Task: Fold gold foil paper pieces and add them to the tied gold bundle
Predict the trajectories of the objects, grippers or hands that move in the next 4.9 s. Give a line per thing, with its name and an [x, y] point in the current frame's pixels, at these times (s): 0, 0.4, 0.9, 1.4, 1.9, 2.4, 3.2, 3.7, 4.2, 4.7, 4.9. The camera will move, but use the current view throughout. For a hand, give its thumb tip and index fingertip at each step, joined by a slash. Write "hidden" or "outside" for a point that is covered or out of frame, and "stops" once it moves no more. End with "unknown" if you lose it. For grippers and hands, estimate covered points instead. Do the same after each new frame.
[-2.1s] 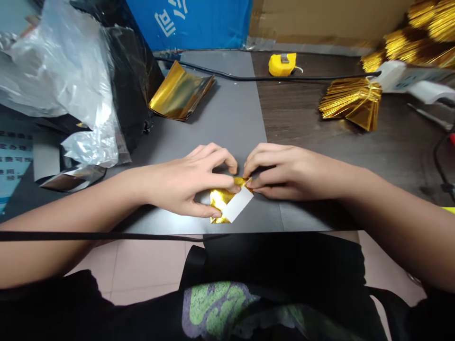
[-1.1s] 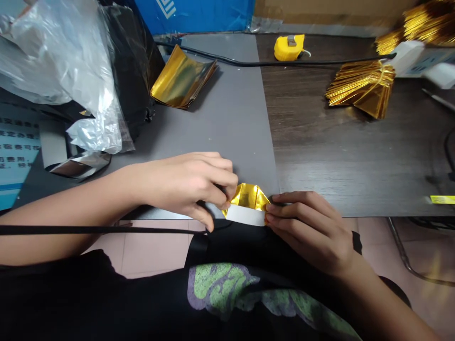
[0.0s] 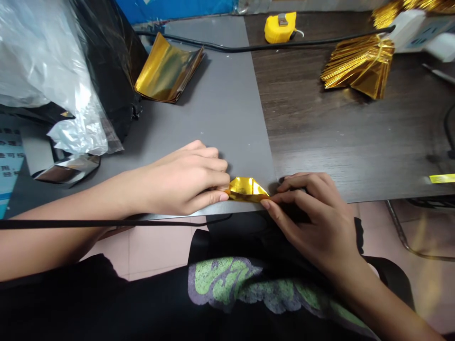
folded gold foil piece: [247, 189] [246, 188] [245, 189] [245, 189] [246, 188] [250, 189] [237, 187] [234, 186] [241, 196] [313, 168] [356, 92]
left hand: [228, 194]/[215, 195] [229, 190]/[214, 193] [229, 191]/[209, 195] [229, 190]/[209, 194] [228, 189]/[207, 191] [227, 187]/[210, 186] [218, 191]/[204, 180] [221, 202]/[219, 196] [225, 220]/[235, 204] [282, 163]/[301, 163] [331, 86]/[328, 94]
right hand: [266, 197]/[273, 203] [270, 193]/[275, 200] [270, 190]/[276, 200] [268, 189]/[275, 199] [272, 189]/[278, 196] [291, 193]/[279, 183] [243, 213]/[230, 193] [242, 214]/[236, 186] [258, 214]/[242, 192] [359, 168]/[319, 165] [397, 97]/[358, 110]

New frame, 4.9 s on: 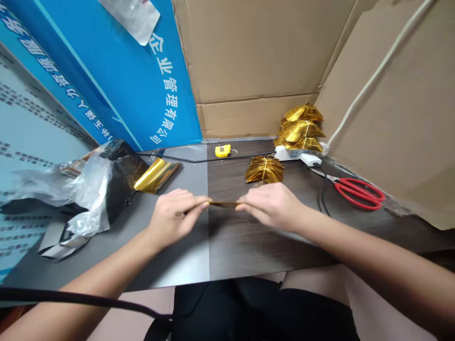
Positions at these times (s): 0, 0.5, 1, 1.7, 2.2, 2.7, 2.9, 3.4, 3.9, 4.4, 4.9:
folded gold foil piece: [223, 204] [242, 167] [252, 160] [252, 171] [257, 174] stops
left hand: [205, 204]/[210, 205] [231, 162]/[230, 168] [258, 159]/[247, 155] [254, 171]/[249, 174] [253, 180]/[251, 180] [255, 180]/[249, 181] [255, 180]/[249, 181] [254, 179]/[249, 180] stops
right hand: [236, 208]/[239, 208] [251, 160]/[246, 167] [263, 164]/[256, 154] [259, 173]/[260, 170] [262, 178]/[255, 159] [261, 179]/[252, 162] [260, 179]/[253, 169] [263, 180]/[256, 177] [264, 180]/[254, 173] stops

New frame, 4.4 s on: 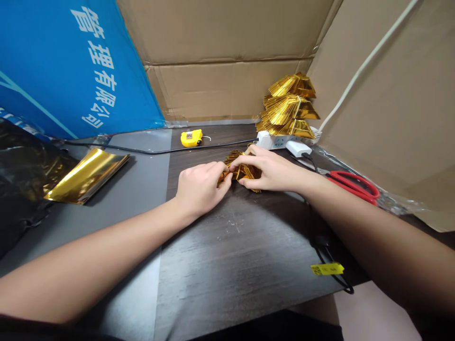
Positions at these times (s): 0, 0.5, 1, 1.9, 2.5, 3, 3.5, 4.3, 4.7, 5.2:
tied fan-shaped gold foil bundle: [242, 168] [242, 168] [242, 168] [243, 168] [243, 168] [244, 169] [243, 169] [239, 164] [238, 161] [236, 159]
left hand: [226, 174]/[222, 176] [227, 174]/[222, 175] [231, 175]/[222, 176] [233, 174]/[229, 174] [235, 173]/[232, 176] [230, 172]/[229, 171] [230, 173]/[223, 174] [232, 176]/[232, 172] stops
right hand: [242, 179]/[228, 169] [241, 181]/[229, 168] [240, 181]/[223, 166] [240, 181]/[223, 167] [239, 183]/[222, 166] [237, 183]/[222, 166] [241, 179]/[222, 165] [249, 176]/[234, 162] [249, 172]/[252, 174] [244, 165]/[243, 171]

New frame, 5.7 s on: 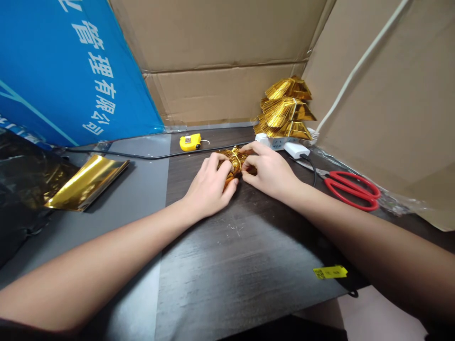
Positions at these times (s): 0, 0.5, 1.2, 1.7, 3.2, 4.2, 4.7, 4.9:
folded gold foil piece: [232, 177] [231, 177] [230, 191] [231, 191] [233, 182] [245, 184] [248, 182] [249, 181]
tied fan-shaped gold foil bundle: [233, 162] [233, 161] [239, 169] [238, 179] [230, 168] [235, 169] stops
left hand: [233, 179]/[232, 173] [234, 179]/[232, 171] [241, 165]/[241, 166] [243, 161]/[241, 164] [234, 151]/[235, 157] [243, 156]/[239, 160] [234, 156]/[239, 162] [233, 155]/[240, 162]
right hand: [245, 169]/[246, 174] [245, 170]/[243, 173] [246, 170]/[241, 169] [244, 168]/[241, 167] [245, 167]/[247, 170] [246, 165]/[251, 168] [250, 164]/[254, 165] [253, 163]/[255, 165]

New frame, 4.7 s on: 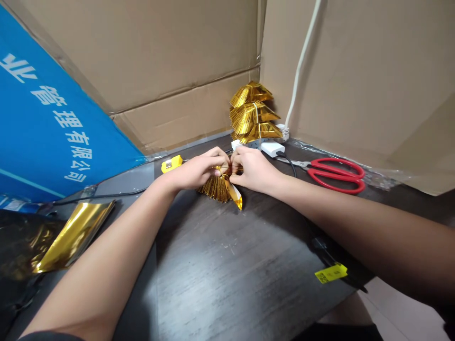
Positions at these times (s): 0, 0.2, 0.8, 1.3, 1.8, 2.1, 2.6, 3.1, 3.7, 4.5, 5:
folded gold foil piece: [235, 194] [235, 193] [237, 191] [237, 190] [238, 191] [239, 192] [241, 191] [241, 189] [243, 186] [238, 183] [238, 185]

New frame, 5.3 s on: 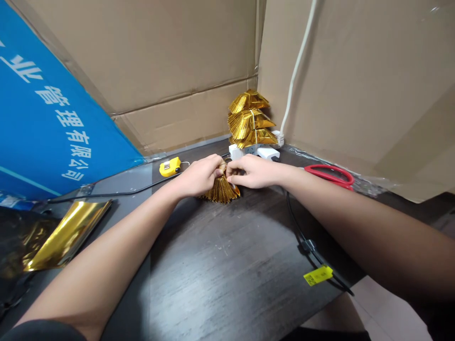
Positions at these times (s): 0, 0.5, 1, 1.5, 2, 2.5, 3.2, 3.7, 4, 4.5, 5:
left hand: [218, 172]/[220, 174] [218, 172]/[218, 175] [218, 172]/[220, 175] [218, 172]/[221, 175] [219, 172]/[221, 175] [222, 166]/[220, 171] [215, 160]/[215, 164] [215, 166]/[227, 159] [217, 168]/[229, 161] [216, 168]/[229, 160] [216, 170]/[228, 166]
right hand: [229, 180]/[231, 184] [222, 181]/[227, 182] [223, 182]/[226, 184] [224, 184]/[230, 184] [222, 184]/[229, 185] [224, 179]/[230, 180] [214, 183]/[211, 169] [212, 182]/[207, 169] [214, 174]/[209, 169] [222, 177]/[210, 167] [227, 195]/[215, 171]

